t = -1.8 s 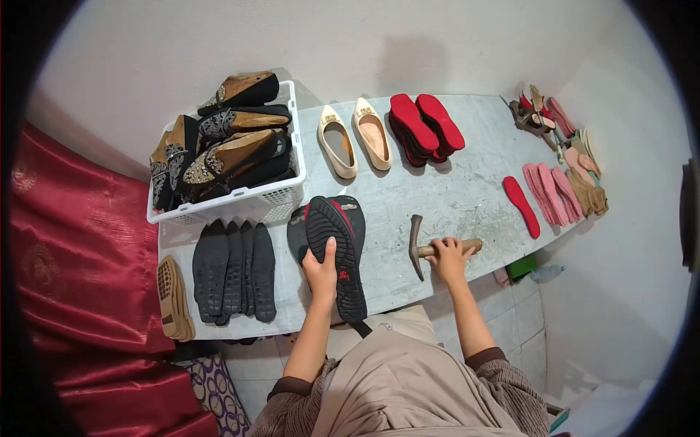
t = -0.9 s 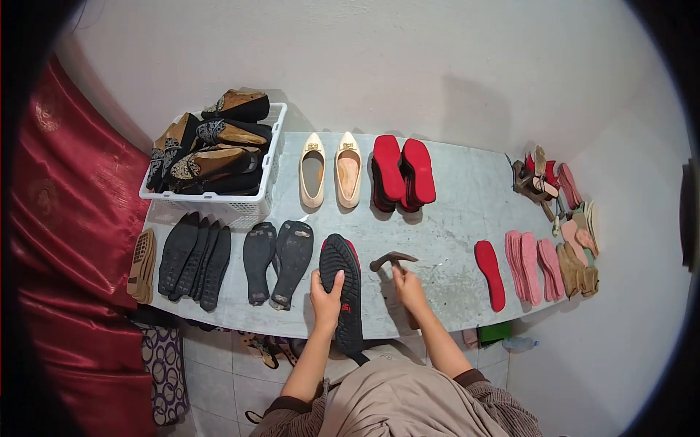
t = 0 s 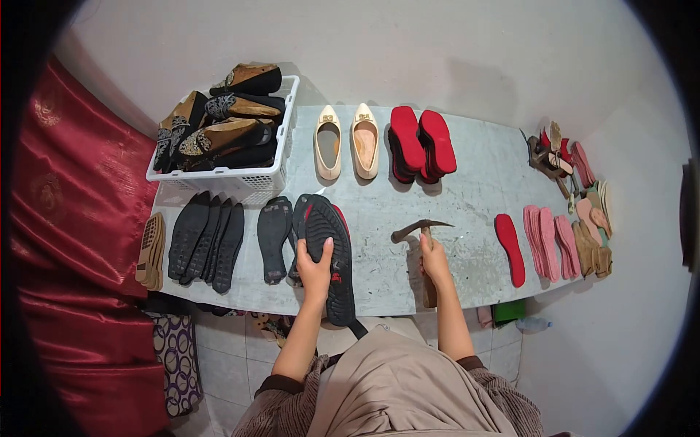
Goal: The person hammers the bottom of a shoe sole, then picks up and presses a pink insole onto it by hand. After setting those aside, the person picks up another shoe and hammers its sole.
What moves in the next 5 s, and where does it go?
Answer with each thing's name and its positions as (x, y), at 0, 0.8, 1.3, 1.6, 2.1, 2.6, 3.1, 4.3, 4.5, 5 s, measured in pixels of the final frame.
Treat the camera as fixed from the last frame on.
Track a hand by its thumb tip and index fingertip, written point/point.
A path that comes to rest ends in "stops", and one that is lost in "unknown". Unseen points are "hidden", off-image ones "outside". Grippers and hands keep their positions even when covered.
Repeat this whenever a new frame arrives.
hammer with wooden handle: (427, 252) (370, 245) (376, 254) (384, 255) (370, 254) (364, 253) (365, 257) (374, 259) (368, 247) (364, 262)
left hand: (329, 240)/(319, 241) (338, 239)/(318, 236) (339, 243)/(318, 240) (338, 242)/(318, 241) (333, 240)/(314, 236) (337, 244)/(315, 241) (326, 242)/(302, 237) (339, 246)/(317, 242) stops
right hand: (421, 235)/(420, 247) (355, 252)/(366, 246) (353, 248)/(361, 244) (363, 249)/(369, 249) (357, 256)/(360, 251) (352, 260)/(352, 253) (354, 254)/(357, 250) (355, 259)/(359, 256) (356, 248)/(357, 246) (357, 267)/(360, 264)

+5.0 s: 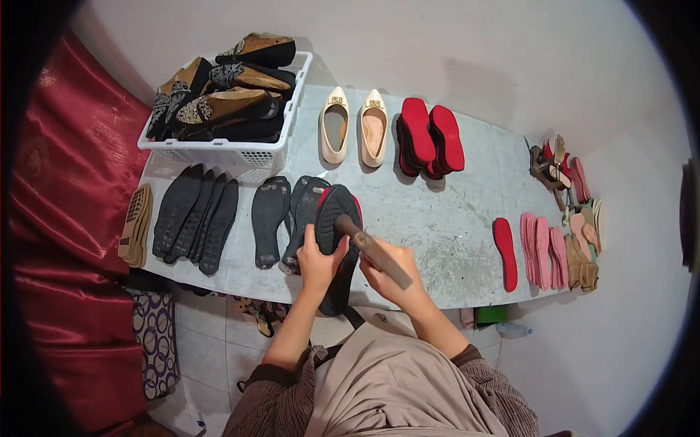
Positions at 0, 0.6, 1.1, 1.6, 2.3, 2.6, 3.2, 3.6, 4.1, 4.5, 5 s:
black sole with red insole attached: (337, 246) (339, 247) (327, 240) (318, 238) (297, 237) (293, 241) (319, 242) (327, 236) (319, 229) (314, 230) (323, 229)
hammer with wooden handle: (374, 255) (378, 256) (375, 261) (368, 266) (355, 287) (361, 295) (373, 269) (387, 263) (386, 277) (404, 289) (387, 290)
left hand: (344, 240)/(319, 233) (350, 238)/(325, 230) (325, 225)/(305, 220) (316, 221)/(283, 221) (280, 224)/(273, 221) (275, 224)/(268, 221) (312, 226)/(321, 227) (335, 230)/(334, 218) (332, 231)/(326, 223) (326, 230)/(321, 223) (313, 226)/(339, 226)
right hand: (366, 259)/(370, 256) (363, 259)/(365, 251) (364, 266)/(364, 258) (358, 275)/(358, 261) (347, 297)/(345, 278) (355, 303)/(351, 288) (366, 280)/(361, 269) (376, 271)/(376, 261) (381, 284)/(378, 277) (394, 301)/(389, 288) (386, 298)/(380, 288)

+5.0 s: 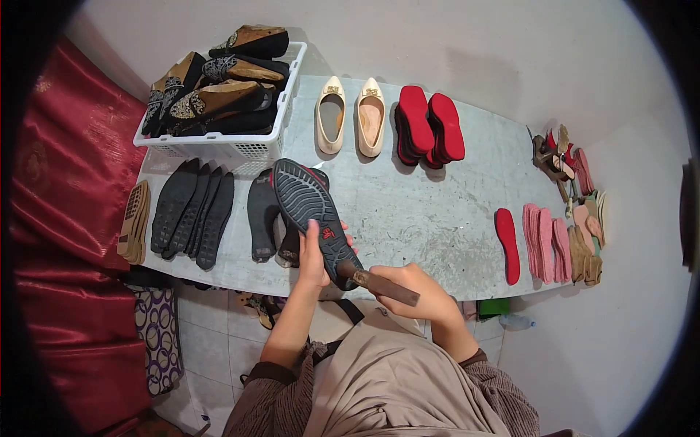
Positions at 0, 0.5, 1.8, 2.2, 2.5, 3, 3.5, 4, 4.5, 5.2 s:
black sole with red insole attached: (316, 222) (326, 222) (340, 226) (343, 229) (346, 231) (344, 228) (346, 231) (339, 229) (342, 232) (330, 227)
hammer with wooden handle: (382, 285) (369, 271) (375, 246) (374, 237) (389, 233) (373, 254) (386, 239) (376, 261) (386, 251) (374, 271)
left hand: (306, 218)/(333, 218) (291, 225)/(348, 232) (345, 233)/(350, 237) (352, 233)/(355, 238) (356, 238)/(360, 243) (350, 235)/(353, 240) (355, 238)/(358, 238) (341, 233)/(344, 235) (347, 236)/(354, 237) (313, 228)/(339, 232)
right hand: (380, 293)/(374, 283) (366, 278)/(362, 269) (364, 244)/(363, 242) (363, 245)/(366, 237) (367, 235)/(367, 229) (366, 257)/(367, 252) (366, 242)/(367, 232) (368, 266)/(369, 255) (370, 253)/(373, 246) (365, 270)/(365, 268)

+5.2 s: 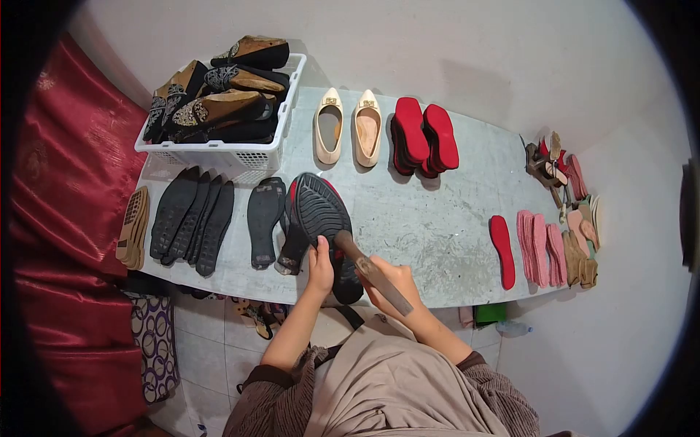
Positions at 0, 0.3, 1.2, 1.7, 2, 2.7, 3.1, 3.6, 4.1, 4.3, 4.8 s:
black sole with red insole attached: (329, 234) (321, 235) (316, 232) (315, 229) (329, 231) (343, 240) (340, 236) (331, 236) (326, 235) (318, 234) (309, 231)
hammer with wooden handle: (373, 274) (368, 285) (387, 291) (381, 302) (382, 290) (398, 237) (364, 245) (382, 237) (373, 253) (360, 270) (362, 295)
left hand: (313, 235)/(337, 239) (303, 230)/(340, 241) (300, 228)/(337, 241) (303, 226)/(338, 238) (315, 228)/(349, 246) (333, 238)/(358, 252) (330, 231)/(351, 243) (321, 232)/(348, 248) (310, 229)/(344, 240) (297, 226)/(335, 234) (290, 226)/(331, 239)
right hand: (365, 274)/(365, 272) (361, 292)/(359, 277) (378, 301)/(373, 291) (384, 310)/(382, 300) (380, 298)/(372, 284) (376, 234)/(380, 228) (355, 251)/(365, 247) (362, 233)/(368, 233) (357, 255)/(362, 245) (354, 270)/(356, 264) (357, 298)/(356, 291)

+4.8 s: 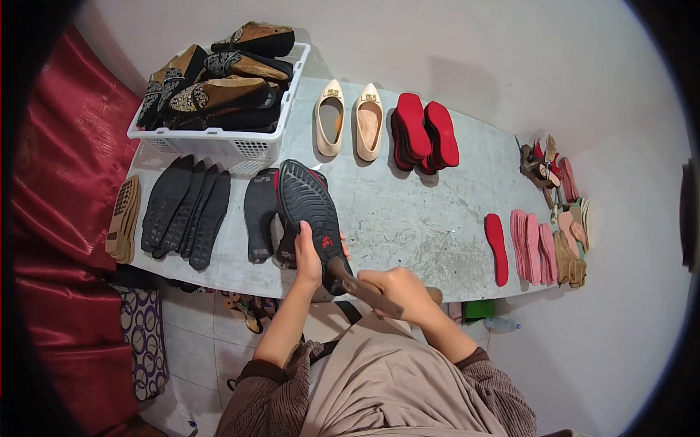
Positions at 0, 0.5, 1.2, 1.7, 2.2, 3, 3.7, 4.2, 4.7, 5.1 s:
black sole with red insole attached: (314, 225) (323, 228) (347, 232) (319, 225) (312, 226) (314, 233) (389, 261) (433, 195) (425, 122) (416, 124)
hammer with wooden handle: (371, 291) (385, 286) (395, 217) (379, 273) (391, 253) stops
left hand: (295, 219)/(336, 233) (303, 222)/(345, 238) (331, 229)/(362, 247) (300, 218)/(336, 227) (292, 218)/(331, 231) (298, 223)/(338, 235) (336, 220)/(337, 200) (377, 160)/(377, 158) (418, 86)/(411, 81) (411, 97)/(404, 93)
right hand: (366, 293)/(365, 287) (374, 297)/(372, 288) (375, 216)/(376, 210) (370, 277)/(368, 269) (374, 249)/(380, 241) (348, 292)/(333, 284) (429, 309)/(423, 294) (476, 218)/(479, 206) (442, 150)/(436, 158) (436, 136)/(433, 151)

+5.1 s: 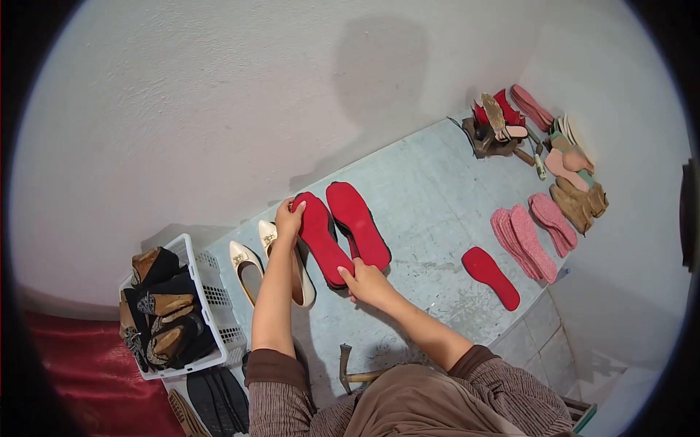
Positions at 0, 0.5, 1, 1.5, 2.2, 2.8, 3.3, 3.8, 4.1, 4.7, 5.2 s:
red insole: (491, 277) (491, 277) (491, 275) (456, 271) (351, 367) (362, 361) (373, 364) (366, 363) stops
black rubber sole: (236, 398) (236, 398) (236, 398) (236, 398) (236, 398) (236, 398) (239, 398) (249, 404) (250, 400) (242, 403) (243, 406)
left hand: (303, 203)/(295, 199) (305, 204)/(289, 196) (326, 341)/(316, 333) (336, 393)/(332, 389) (248, 418)/(238, 416) (249, 412)/(234, 408) (238, 413)/(234, 411) (251, 425)/(240, 412) (255, 425)/(243, 411) (249, 416)/(245, 409) (208, 408)/(197, 405)
right hand: (339, 267)/(352, 273) (344, 273)/(364, 274) (484, 300)/(503, 281) (457, 302)/(467, 288) (344, 399)/(337, 378) (351, 391)/(348, 370) (363, 391)/(359, 370) (369, 376)/(348, 377) unknown

